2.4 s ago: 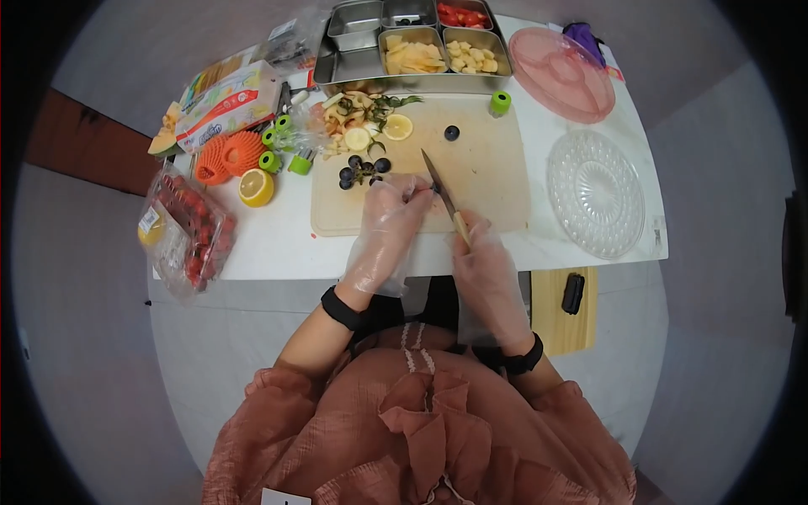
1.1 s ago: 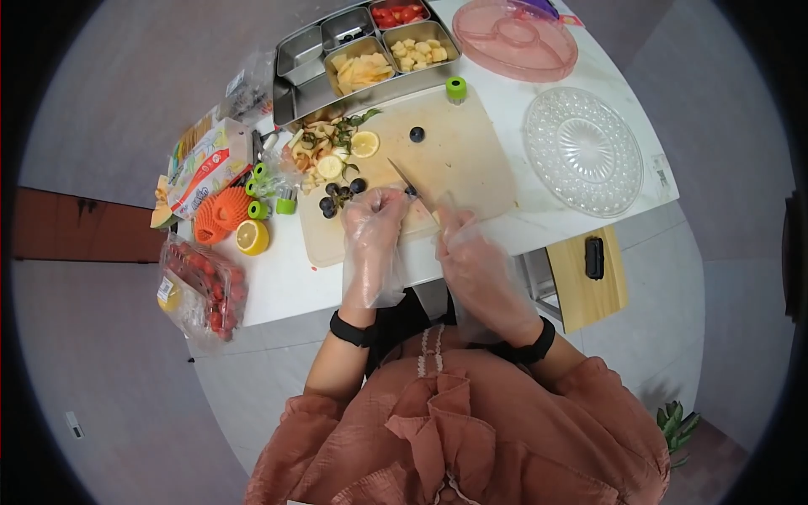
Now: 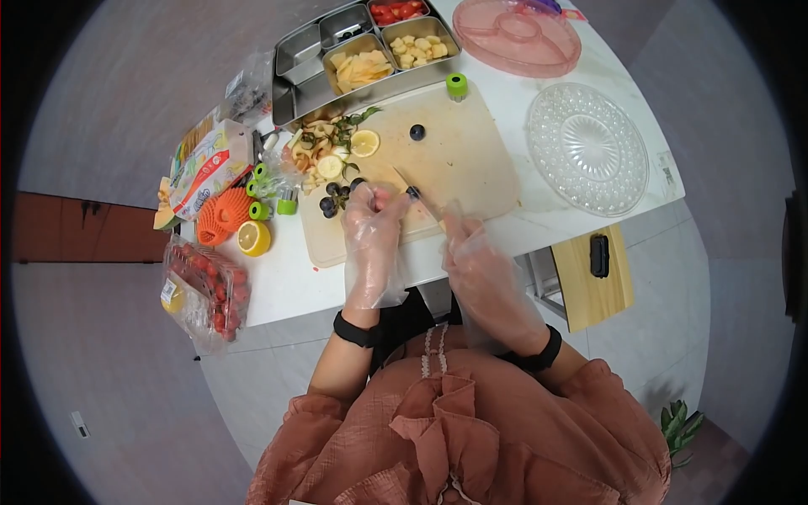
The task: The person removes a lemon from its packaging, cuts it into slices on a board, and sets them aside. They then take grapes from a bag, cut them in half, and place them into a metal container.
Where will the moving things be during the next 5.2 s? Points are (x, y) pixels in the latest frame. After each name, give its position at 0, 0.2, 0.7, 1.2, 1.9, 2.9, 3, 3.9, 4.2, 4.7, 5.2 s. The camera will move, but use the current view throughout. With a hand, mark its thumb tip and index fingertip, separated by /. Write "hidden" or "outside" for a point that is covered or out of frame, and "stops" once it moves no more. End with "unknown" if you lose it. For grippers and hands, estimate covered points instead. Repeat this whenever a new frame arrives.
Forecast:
wooden-handled knife: (427, 206) (426, 204) (428, 205) (431, 207) (460, 210) (446, 218) (445, 219) (458, 200) (450, 191) (426, 173) (434, 161)
dark grape: (413, 192) (412, 192) (411, 190) (413, 193) (418, 191) (411, 194) (409, 194) (405, 199) (394, 194) hidden hidden
left hand: (404, 198)/(388, 204) (404, 199)/(393, 204) (402, 199)/(393, 204) (402, 202)/(392, 203) (415, 212)/(397, 189) (418, 207)/(402, 179) (418, 207)/(403, 181) (410, 205)/(406, 186) (403, 202)/(395, 182) (295, 107)/(308, 93) (329, 33)/(324, 35)
right hand: (450, 253)/(451, 211) (448, 252)/(448, 208) (456, 258)/(449, 210) (457, 259)/(457, 209) (473, 239)/(474, 217) (473, 254)/(471, 229) (472, 254)/(472, 233) (485, 233)/(488, 223) (479, 225)/(478, 209) (455, 201)/(445, 170) (465, 196)/(457, 168)

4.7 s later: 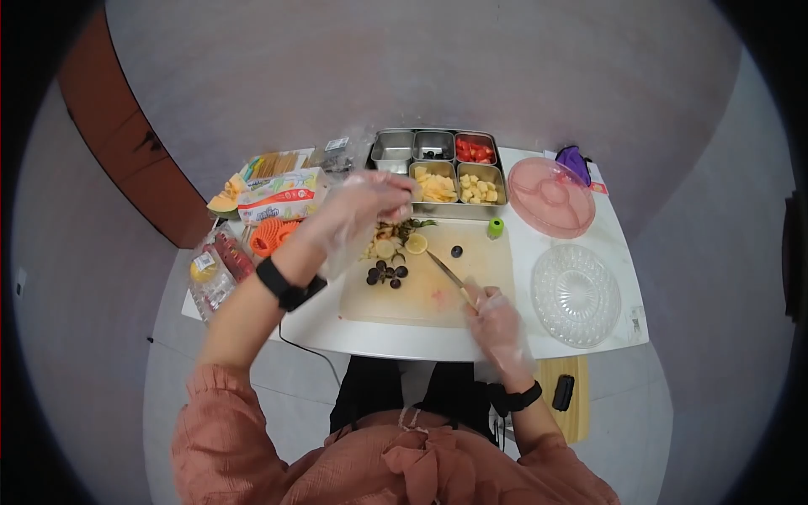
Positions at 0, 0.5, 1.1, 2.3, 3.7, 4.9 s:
wooden-handled knife: (456, 280) (464, 274) (467, 277) (504, 289) (449, 298) (448, 301)
dark grape: (456, 251) (456, 251) (456, 251) (458, 251) (440, 292) (440, 290)
left hand: (408, 197)/(414, 191) (425, 148)/(420, 147) (419, 152)/(419, 151) (449, 253)/(464, 247) (434, 297)/(433, 292) (435, 298)/(432, 293)
right hand: (468, 306)/(470, 283) (476, 306)/(478, 283) (478, 306)/(481, 285) (502, 320)/(506, 306) (456, 325)/(461, 317) (457, 331)/(462, 317)

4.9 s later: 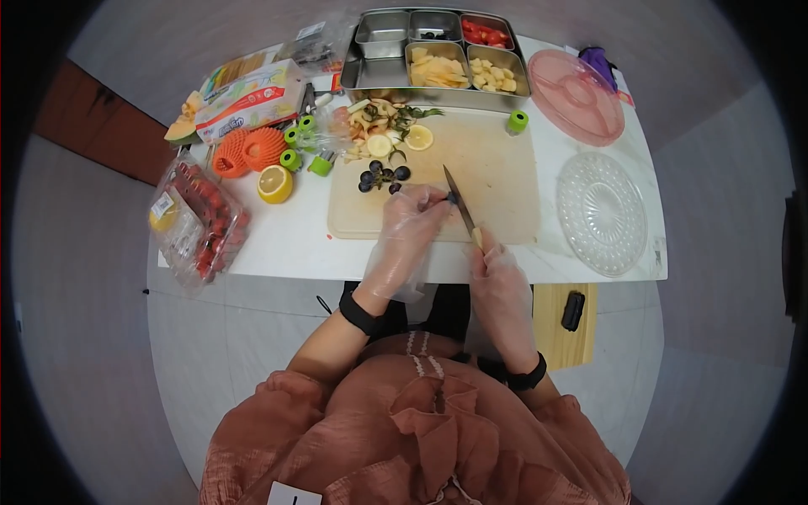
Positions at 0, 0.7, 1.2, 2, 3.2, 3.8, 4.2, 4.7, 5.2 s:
wooden-handled knife: (465, 212) (462, 214) (462, 218) (466, 228) (493, 219) (474, 227) (472, 229) (488, 194) (497, 173)
dark grape: (452, 197) (451, 196) (452, 198) (450, 197) (453, 195) (448, 194) (445, 195) (426, 168) hidden
left hand: (446, 207)/(442, 200) (444, 206)/(440, 202) (440, 199)/(432, 193) (442, 201)/(436, 192) (444, 205)/(434, 188) (450, 204)/(443, 179) (448, 203)/(443, 182) (431, 185)/(431, 160) (401, 34)/(403, 31)
right hand: (476, 252)/(481, 232) (473, 252)/(479, 236) (470, 254)/(478, 238) (478, 268)/(481, 250) (504, 254)/(506, 253) (489, 261)/(494, 264) (489, 264)/(492, 260) (501, 223)/(500, 212) (503, 205)/(504, 188)

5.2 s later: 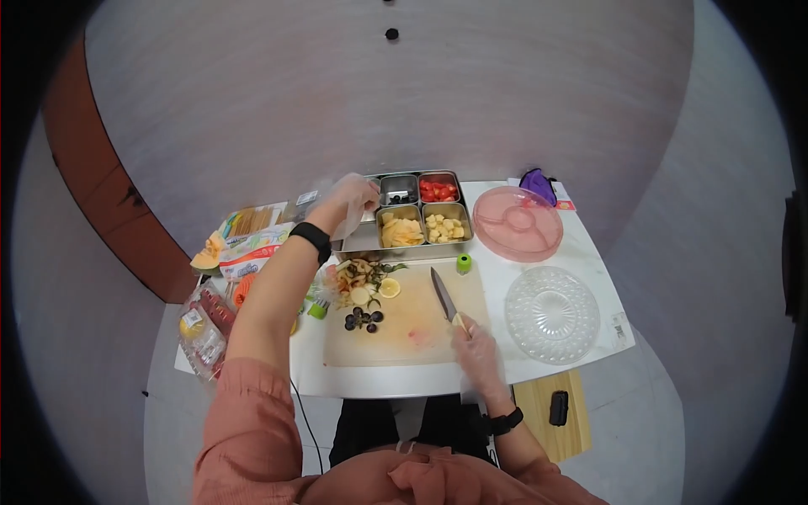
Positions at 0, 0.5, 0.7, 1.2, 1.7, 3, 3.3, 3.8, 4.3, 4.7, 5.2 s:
small bunch of dark grapes: (364, 319) (364, 319) (364, 319) (364, 319) (364, 319) (379, 321) (386, 327) (387, 322) (383, 324) (383, 321) (377, 317)
left hand: (370, 206)/(371, 203) (386, 198)/(386, 195) (387, 200)/(388, 198) (381, 197)/(381, 197) (333, 318)/(331, 314) (368, 325)/(372, 315) (372, 329)/(380, 319) (385, 321)/(388, 325) (381, 319)/(383, 322) (379, 315)/(385, 316) (371, 311)/(380, 309)
right hand: (457, 329)/(459, 317) (457, 335)/(458, 323) (457, 334)/(457, 320) (457, 331)/(459, 320) (458, 330)/(459, 318) (425, 335)/(421, 312) (398, 330)/(397, 311) (400, 317)/(400, 307) (399, 314)/(396, 306) (398, 314)/(399, 303) (415, 319)/(413, 301)

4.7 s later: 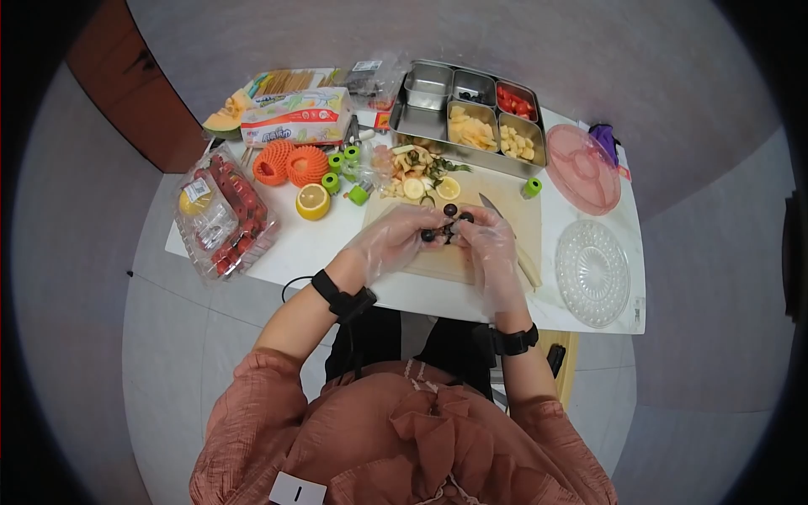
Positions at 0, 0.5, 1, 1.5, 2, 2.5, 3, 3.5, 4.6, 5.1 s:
small bunch of dark grapes: (444, 227) (437, 220) (439, 224) (437, 228) (437, 229) (432, 220) (436, 221) (434, 223) (426, 238) (428, 238)
dark grape: (466, 218) (477, 224) hidden hidden hidden hidden hidden hidden (451, 226) (451, 226)
dark grape: hidden hidden hidden (452, 230) (455, 231) (484, 223) hidden hidden (476, 219) (476, 219)
left hand: (441, 219)/(446, 221) (432, 211)/(440, 211) (434, 215)/(442, 214) (438, 221)/(446, 217) (441, 222)/(446, 218) (430, 212)/(438, 204) (431, 213)/(437, 206) (430, 219)/(440, 211) (424, 232)/(435, 227) (423, 231)/(435, 229)
right hand: (461, 223)/(463, 210) (472, 232)/(472, 212) (466, 232)/(468, 211) (447, 234)/(452, 222) (449, 235)/(450, 220) (477, 228)/(477, 215) (475, 228)/(479, 212) (450, 227)/(452, 219) (445, 245)/(446, 231) (454, 250)/(454, 235)

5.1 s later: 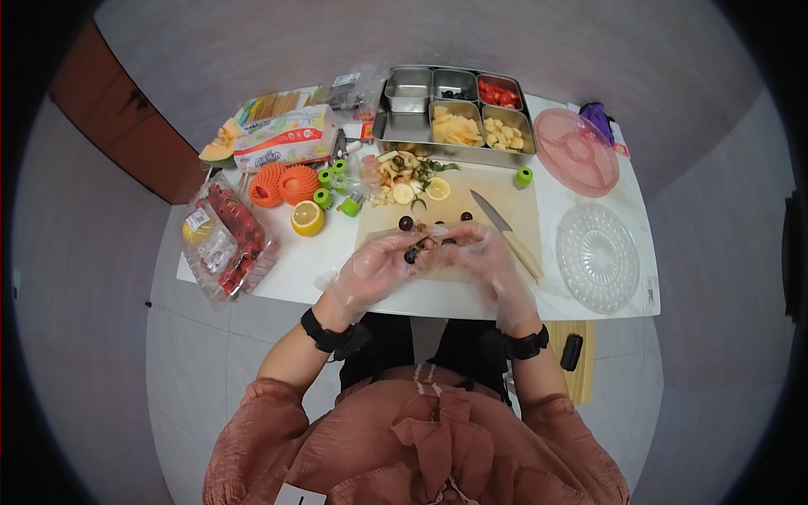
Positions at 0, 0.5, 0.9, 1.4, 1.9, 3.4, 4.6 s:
small bunch of dark grapes: (415, 241) (421, 230) (427, 231) (430, 243) (428, 249) (433, 247) (422, 225)
dark grape: (449, 242) (486, 225) (476, 223) hidden hidden hidden hidden
dark grape: hidden hidden hidden (441, 229) (446, 234) (460, 234) hidden
left hand: (410, 235)/(422, 231) (406, 229)/(423, 222) (414, 232)/(427, 225) (431, 244)/(441, 238) (432, 246)/(434, 243) (433, 248)/(437, 240) (413, 218)/(422, 210)
right hand: (445, 250)/(444, 235) (483, 229)/(483, 211) (484, 224)/(485, 204) (438, 240)/(437, 221) (441, 240)/(443, 225) (466, 233)/(457, 224) (464, 239)/(471, 214)

